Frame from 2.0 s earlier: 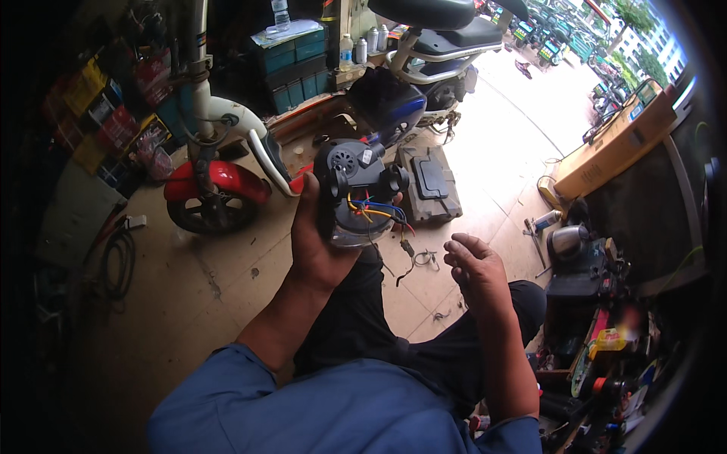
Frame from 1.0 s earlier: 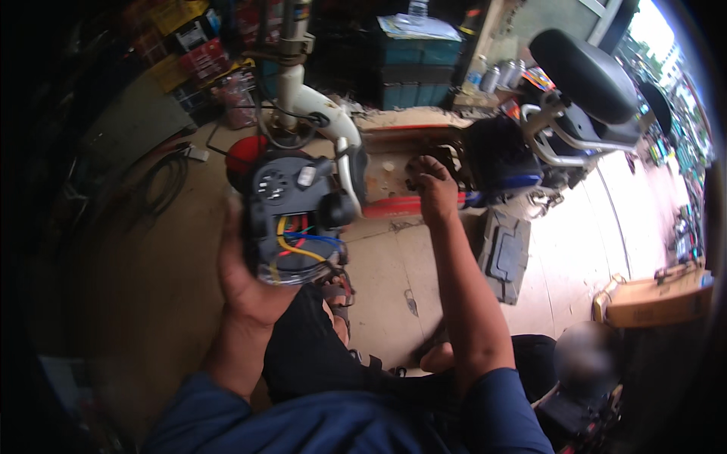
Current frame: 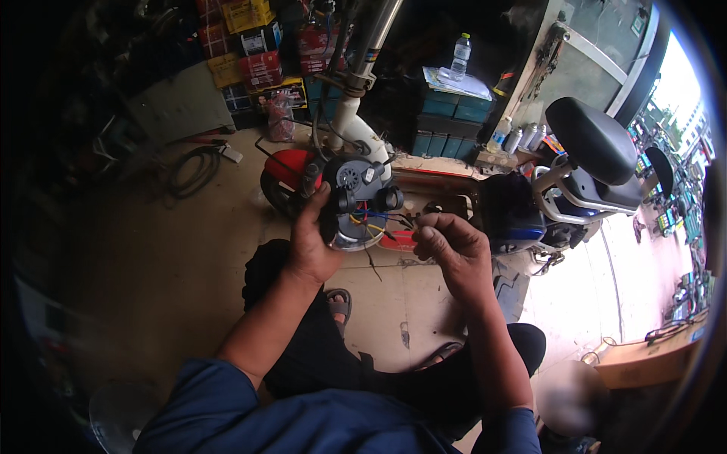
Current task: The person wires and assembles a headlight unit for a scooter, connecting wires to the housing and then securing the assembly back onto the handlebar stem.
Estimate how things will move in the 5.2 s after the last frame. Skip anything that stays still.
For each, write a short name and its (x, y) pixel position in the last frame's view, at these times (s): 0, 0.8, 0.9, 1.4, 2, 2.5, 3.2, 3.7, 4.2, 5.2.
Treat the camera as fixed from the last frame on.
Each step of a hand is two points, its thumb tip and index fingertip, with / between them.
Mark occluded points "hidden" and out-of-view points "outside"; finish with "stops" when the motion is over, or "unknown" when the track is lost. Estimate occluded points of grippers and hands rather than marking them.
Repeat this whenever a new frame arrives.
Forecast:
black headlight unit with colored wires: (361, 202) (395, 319) (398, 331) (389, 376) (385, 381) (378, 380) (377, 376) (395, 375) (391, 375) (324, 283)
scooter wiring harness with connectors: hidden hidden hidden outside outside outside outside outside outside (330, 12)
left hand: (323, 185)/(349, 171) (375, 288)/(407, 285) (382, 310)/(409, 306) (395, 337)/(398, 318) (400, 341)/(410, 330) (397, 339)/(406, 330) (377, 334)/(386, 332) (389, 342)/(398, 339) (382, 326)/(393, 319) (314, 220)/(327, 220)
right hand: (424, 234)/(418, 223) (430, 279)/(423, 266) (429, 304)/(421, 293) (410, 336)/(406, 328) (412, 334)/(414, 335) (408, 337)/(408, 336) (481, 272)/(482, 269) (478, 256)/(470, 257) (443, 167)/(437, 169) (363, 37)/(356, 44)

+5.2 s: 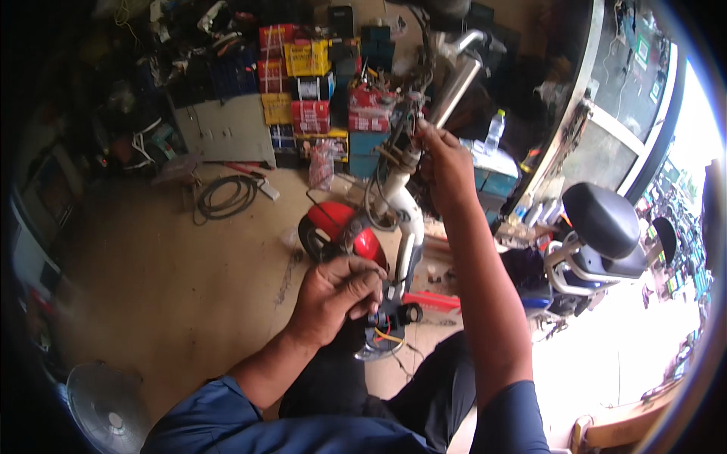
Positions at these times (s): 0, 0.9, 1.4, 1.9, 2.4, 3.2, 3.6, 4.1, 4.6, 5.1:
black headlight unit with colored wires: (384, 326) (383, 330) (388, 330) (394, 335) (405, 409) (407, 398) stops
scooter wiring harness with connectors: (400, 100) (401, 99) (403, 99) (404, 96) (407, 97) (404, 96) (404, 96) (408, 103) (380, 71) (380, 79)
left hand: (372, 277)/(380, 279) (364, 277)/(373, 278) (368, 276)/(378, 278) (389, 292)/(397, 294) (415, 387)/(420, 387) (422, 106)/(424, 109) (426, 111)/(427, 113) (422, 124)/(427, 124) (374, 64)/(383, 71) (369, 87)/(390, 89)
right hand: (424, 128)/(416, 131) (421, 126)/(420, 128) (426, 135)/(420, 137) (431, 133)/(423, 135) (436, 134)/(428, 135) (435, 130)/(430, 130) (432, 132)/(427, 131) (434, 136)/(427, 137) (446, 138)/(437, 140) (448, 141)/(438, 152)

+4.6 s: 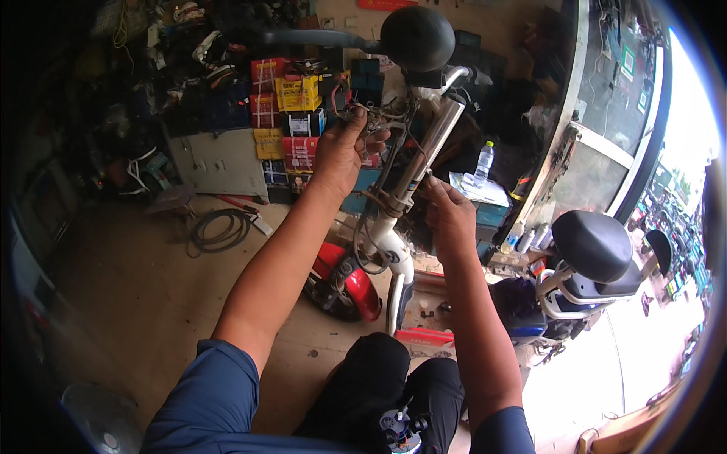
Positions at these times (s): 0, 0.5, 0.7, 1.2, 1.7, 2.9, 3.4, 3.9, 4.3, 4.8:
scooter wiring harness with connectors: (366, 116) (367, 124) (367, 127) (369, 128) (366, 123) (393, 155) hidden hidden hidden hidden
left hand: (360, 110)/(369, 115) (355, 132)/(377, 133) (355, 136)/(377, 136) (364, 153)/(370, 146) (363, 138)/(369, 134) (401, 201)/(408, 192) (371, 337)/(379, 322) (392, 431)/(408, 417) (410, 426)/(422, 417) (408, 416)/(411, 416)
right hand: (433, 181)/(424, 183) (435, 185)/(425, 196) (434, 186)/(423, 199) (432, 186)/(422, 199) (426, 188)/(414, 200) (428, 214)/(420, 216) (501, 378)/(505, 368) (480, 440)/(495, 430) (450, 431)/(454, 420) (415, 438)/(422, 422)

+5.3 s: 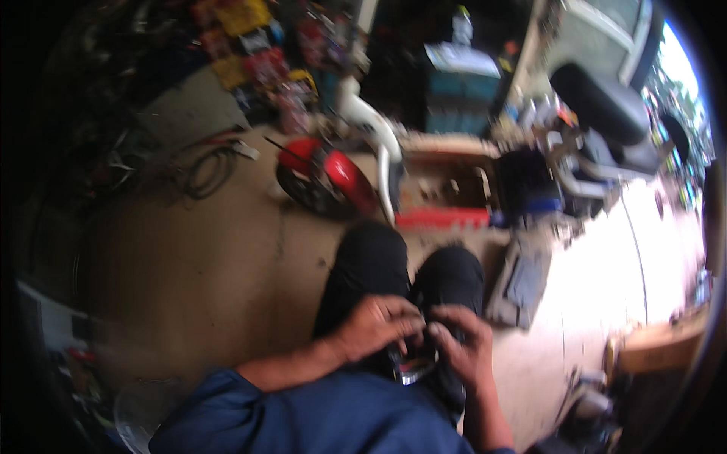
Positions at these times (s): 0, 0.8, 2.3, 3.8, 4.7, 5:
black headlight unit with colored wires: (411, 352) (414, 354) (430, 309) (427, 339) (414, 358) (412, 366)
left hand: (419, 323)/(424, 322) (424, 328)/(426, 319) (419, 311)/(420, 294) (428, 320)/(429, 316) (413, 338)/(414, 339) (410, 347)/(410, 348)
right hand: (433, 329)/(436, 315) (423, 315)/(420, 311) (460, 291)/(453, 284) (436, 315)/(439, 312) (430, 328)/(428, 334) (428, 356)/(429, 348)

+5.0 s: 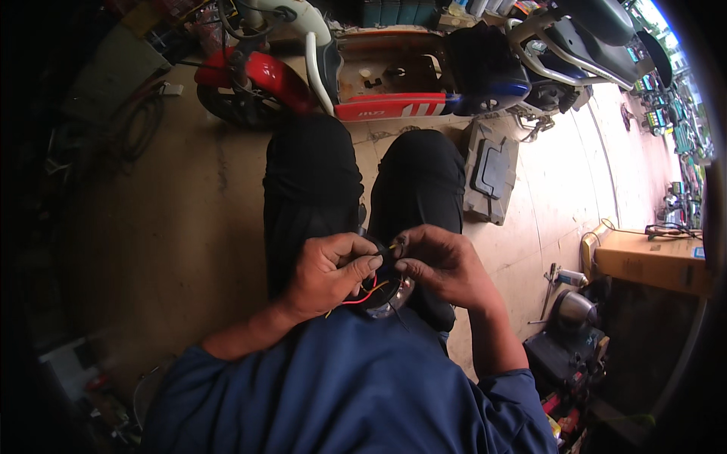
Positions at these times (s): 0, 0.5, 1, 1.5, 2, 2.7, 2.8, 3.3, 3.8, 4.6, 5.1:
black headlight unit with colored wires: (384, 284) (382, 272) (382, 265) (382, 261) (378, 258) (377, 250) (377, 251) (384, 252) (390, 252) (383, 257) (382, 256)
left hand: (376, 261)/(377, 260) (385, 290)/(378, 289) (388, 309)/(379, 304) (387, 313)/(376, 306) (384, 318)/(369, 315) (386, 305)/(370, 303) (383, 306)/(367, 302) (384, 297)/(386, 284) (388, 293)/(396, 280) (393, 309)/(373, 304) (385, 315)/(375, 309)
right hand: (400, 269)/(400, 258) (407, 301)/(411, 290) (393, 312)/(401, 308) (397, 310)/(406, 312) (393, 325)/(398, 320) (395, 308)/(395, 311) (393, 308)/(393, 310) (411, 290)/(410, 293) (402, 292)/(412, 290) (399, 296)/(403, 302) (395, 305)/(400, 312)

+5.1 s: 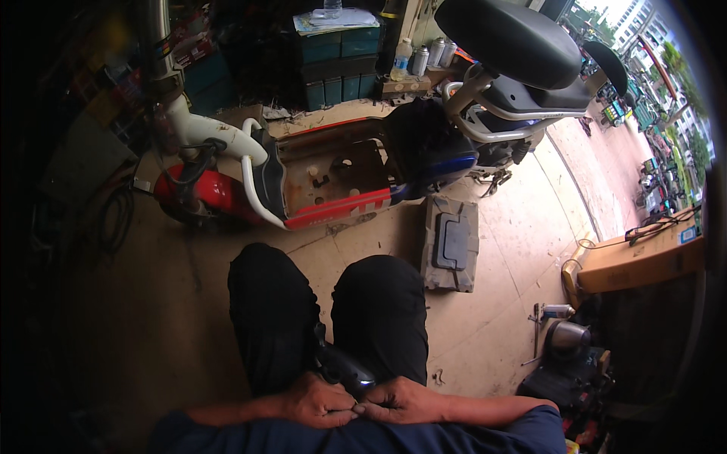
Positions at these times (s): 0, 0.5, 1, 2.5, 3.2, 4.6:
black headlight unit with colored wires: (344, 370) (344, 371) (348, 367) (359, 378) (356, 375) (367, 374)
left hand: (355, 417)/(346, 413) (356, 409)/(361, 401) (342, 396)/(358, 376) (358, 382)/(346, 330) (352, 381)/(348, 336) (353, 360)/(355, 330)
right hand: (359, 412)/(368, 413) (424, 349)/(422, 359) (477, 316)/(473, 315) (430, 328)/(426, 324) (365, 375)/(367, 371) (367, 366)/(367, 357)

